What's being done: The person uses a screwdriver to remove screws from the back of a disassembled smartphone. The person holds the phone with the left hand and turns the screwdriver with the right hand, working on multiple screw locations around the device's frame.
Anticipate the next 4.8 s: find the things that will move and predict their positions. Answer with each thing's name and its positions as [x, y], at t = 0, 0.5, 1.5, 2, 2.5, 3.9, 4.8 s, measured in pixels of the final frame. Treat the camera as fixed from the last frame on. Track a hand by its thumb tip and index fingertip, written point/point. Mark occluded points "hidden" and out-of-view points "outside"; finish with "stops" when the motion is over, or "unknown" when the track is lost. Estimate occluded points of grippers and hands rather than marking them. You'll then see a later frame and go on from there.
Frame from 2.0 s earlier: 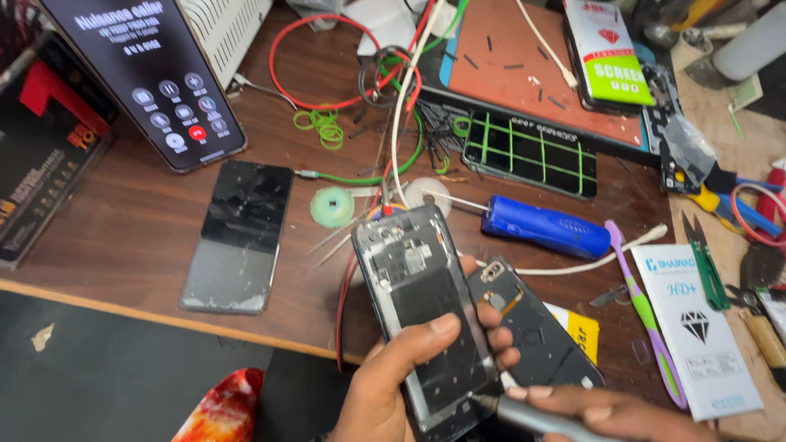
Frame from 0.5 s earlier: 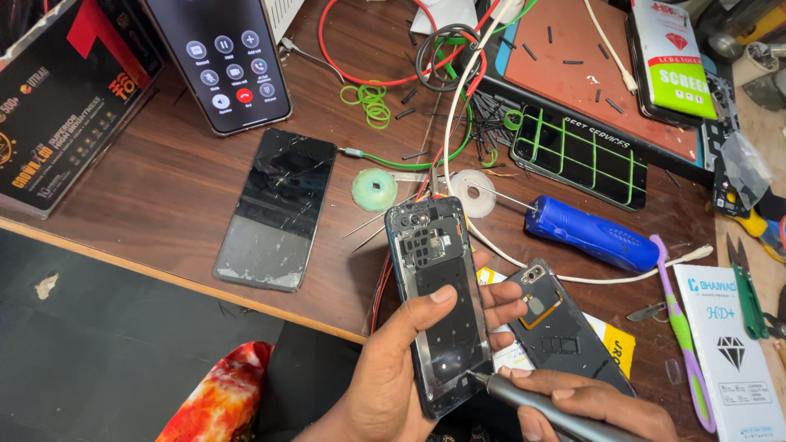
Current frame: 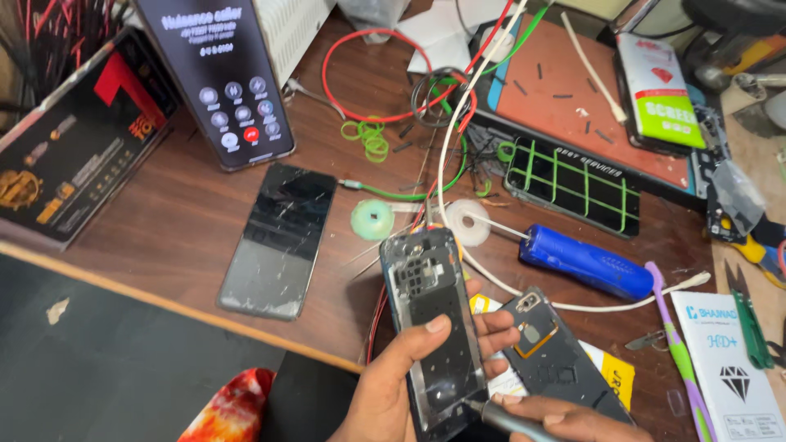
opened black smartphone: [432, 331] [432, 334] [431, 331] [430, 333] [432, 336] [445, 342] [445, 341]
silver pen-style screwdriver: [526, 428] [513, 439] [709, 410] outside outside [678, 384] [680, 409]
left hand: [436, 322]/[472, 290] [435, 325]/[468, 287] [430, 312]/[472, 283] [429, 313]/[468, 284] [432, 315]/[473, 287] [505, 376]/[488, 295] [503, 374]/[489, 295]
right hand: [551, 435]/[543, 417] outside/[537, 433] [630, 379]/[659, 371] [690, 418]/[714, 424] [682, 426]/[709, 418] [623, 379]/[629, 353] [621, 393]/[636, 377]

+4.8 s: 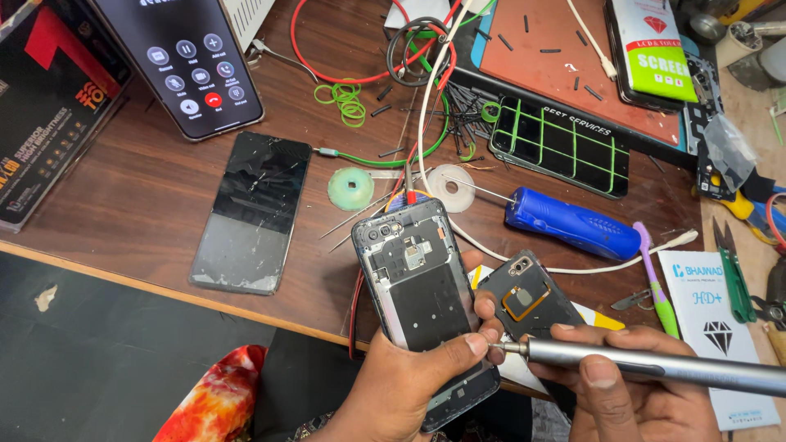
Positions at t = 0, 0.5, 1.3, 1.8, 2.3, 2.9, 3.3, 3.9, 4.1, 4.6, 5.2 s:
opened black smartphone: [424, 309] [422, 307] [414, 295] [411, 295] [413, 296] [421, 298] [426, 299] [407, 307] [417, 310] stops
silver pen-style screwdriver: [657, 366] [648, 380] [502, 435] [493, 436] [485, 438] [486, 435] [491, 440] [701, 393] [712, 379] [705, 372] [687, 356]
left hand: [482, 340]/[469, 262] [472, 326]/[461, 257] [411, 280]/[458, 244] [417, 287]/[459, 243] [421, 295]/[460, 243] [433, 294]/[467, 249] [440, 299]/[472, 254] [419, 305]/[453, 252] [426, 305]/[461, 256] [436, 304]/[469, 254] [445, 314]/[464, 256]
right hand: [600, 353]/[616, 337] [603, 365]/[632, 352] [543, 429]/[494, 406] [527, 423]/[490, 410] outside/[513, 435] [525, 425]/[484, 406] outside/[519, 419] [616, 376]/[639, 365] [640, 356]/[667, 346] [631, 352]/[654, 339] [573, 336]/[603, 317]

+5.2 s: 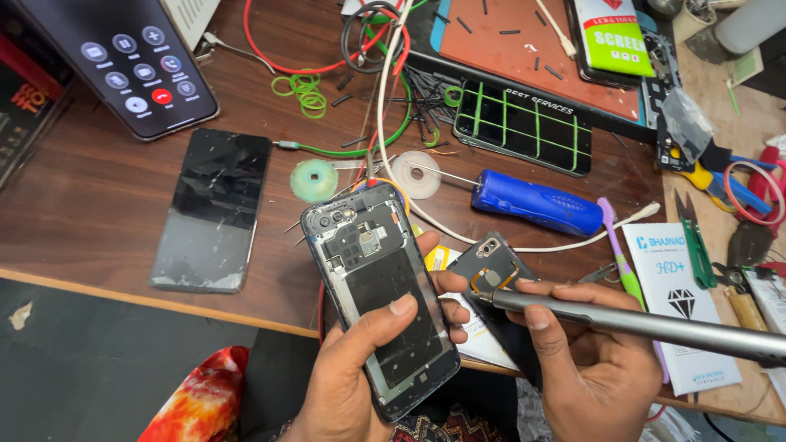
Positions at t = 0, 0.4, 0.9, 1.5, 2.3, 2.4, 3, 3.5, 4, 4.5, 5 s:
opened black smartphone: [381, 301] [381, 300] [410, 306] [411, 308] [410, 305] [406, 303] [391, 289] [389, 285] [383, 283] [377, 283] [376, 287]
silver pen-style screwdriver: [639, 323] [637, 330] [642, 332] [631, 337] [629, 385] [628, 389] [514, 422] [477, 410] [476, 408] [474, 413] [637, 354]
left hand: [401, 299]/[424, 241] [406, 297]/[423, 242] [469, 332]/[458, 250] [472, 336]/[461, 252] [462, 327]/[454, 253] [445, 315]/[450, 247] [409, 286]/[435, 231] [413, 293]/[434, 232] [404, 292]/[428, 229] stops
right hand: [535, 312]/[562, 291] [554, 316]/[578, 297] [605, 336]/[608, 307] [590, 336]/[598, 308] [577, 358]/[616, 349] [585, 367]/[626, 359] [548, 406]/[502, 392] [509, 410]/[479, 399] [524, 412]/[506, 407] [494, 389]/[461, 377] [566, 335]/[590, 323]

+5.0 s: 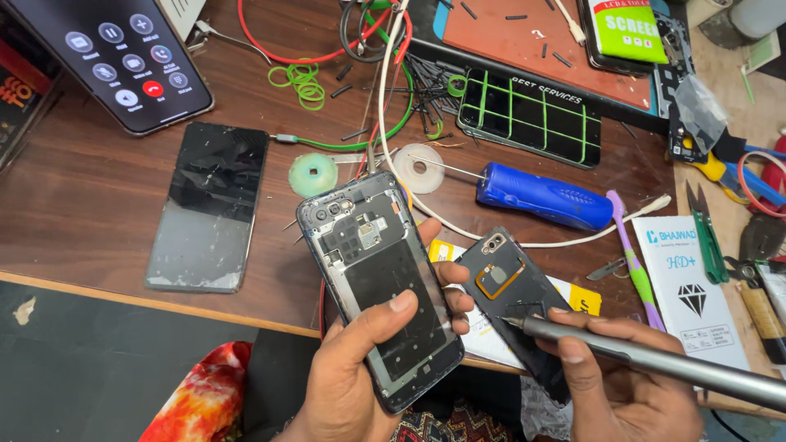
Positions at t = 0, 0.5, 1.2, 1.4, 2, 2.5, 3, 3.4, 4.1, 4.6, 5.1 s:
opened black smartphone: [379, 290] [393, 293] [387, 296] [389, 296] [409, 300] [420, 303] [411, 293] [447, 297] [464, 306] [467, 307] [471, 305]
silver pen-style screwdriver: [651, 357] [661, 355] [676, 338] [673, 341] [683, 361] [654, 363] [658, 349] [691, 338] [684, 385] [682, 379] [694, 377]
left hand: [403, 296]/[427, 228] [423, 300]/[438, 237] [417, 301]/[432, 235] [415, 300]/[431, 234] [468, 326]/[454, 241] [484, 331]/[470, 246] [473, 316]/[457, 237] [491, 313]/[490, 244] [518, 332]/[507, 255] [523, 333]/[509, 257] [530, 335]/[520, 258]
right hand: [575, 336]/[601, 324] [584, 337]/[610, 322] [599, 317]/[624, 304] [593, 318]/[618, 306] [654, 337]/[674, 334] [613, 343]/[641, 334] [621, 332]/[646, 320] [658, 313]/[676, 301] [598, 340]/[641, 333] [601, 342]/[641, 332] [610, 343]/[654, 336]

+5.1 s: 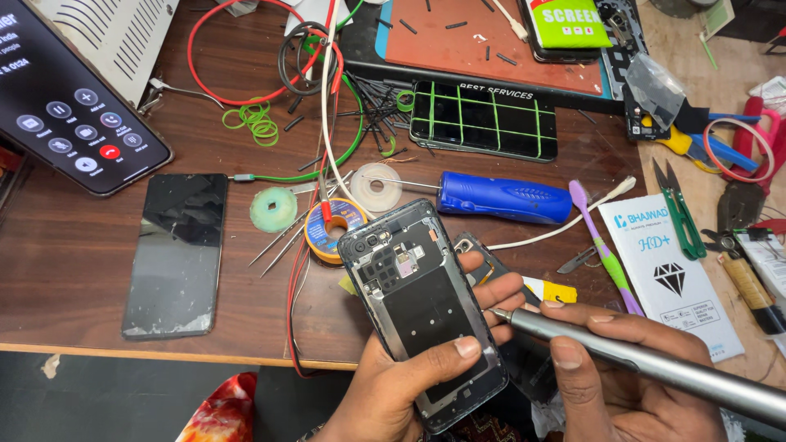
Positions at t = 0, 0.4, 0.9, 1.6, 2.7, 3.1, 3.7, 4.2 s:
opened black smartphone: [422, 316] [432, 315] [445, 310] [389, 292] [359, 324] [363, 329] [390, 341] [421, 345]
silver pen-style screwdriver: [648, 362] [656, 358] [670, 354] [702, 347] [634, 313] [610, 281] [627, 305] [637, 318]
left hand: [474, 340]/[472, 260] [481, 342]/[481, 261] [493, 343]/[488, 257] [422, 311]/[432, 237] [280, 283]/[385, 255] [276, 289]/[390, 256] [313, 295]/[425, 276] [347, 293]/[464, 284]
right hand: [566, 336]/[608, 324] [570, 330]/[609, 312] [580, 331]/[619, 316] [634, 323]/[670, 313] [545, 307]/[565, 286] [513, 287]/[533, 264] [558, 298]/[583, 278] [574, 306]/[602, 292]

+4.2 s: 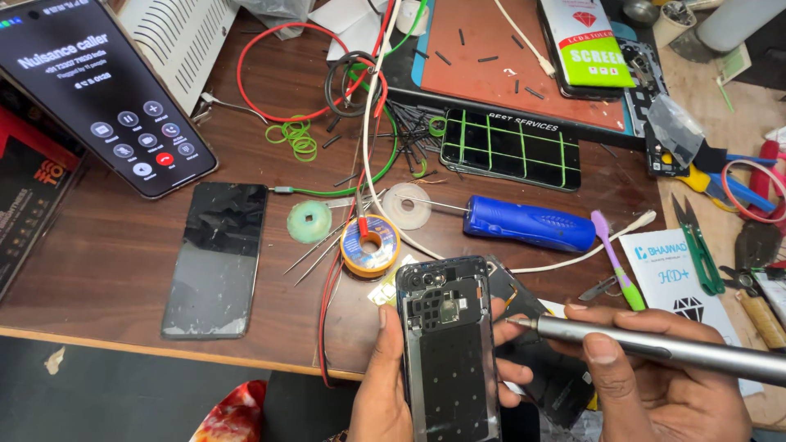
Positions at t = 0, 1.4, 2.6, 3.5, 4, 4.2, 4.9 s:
opened black smartphone: [448, 361] [447, 354] [411, 356] [388, 354] [448, 359] [448, 360] [452, 364]
silver pen-style screwdriver: [663, 347] [661, 362] [672, 365] [636, 331] [666, 357] [665, 357] [670, 378]
left hand: [378, 305]/[491, 304] [378, 308]/[479, 296] [336, 307]/[444, 288] [310, 308]/[423, 292] [380, 306]/[488, 305] [382, 306]/[490, 307] [382, 305]/[494, 308]
right hand: [600, 332]/[628, 320] [584, 342]/[614, 328] [592, 341]/[619, 329] [541, 320]/[566, 295] [596, 335]/[628, 320] [595, 337]/[626, 324] [620, 354]/[661, 334]

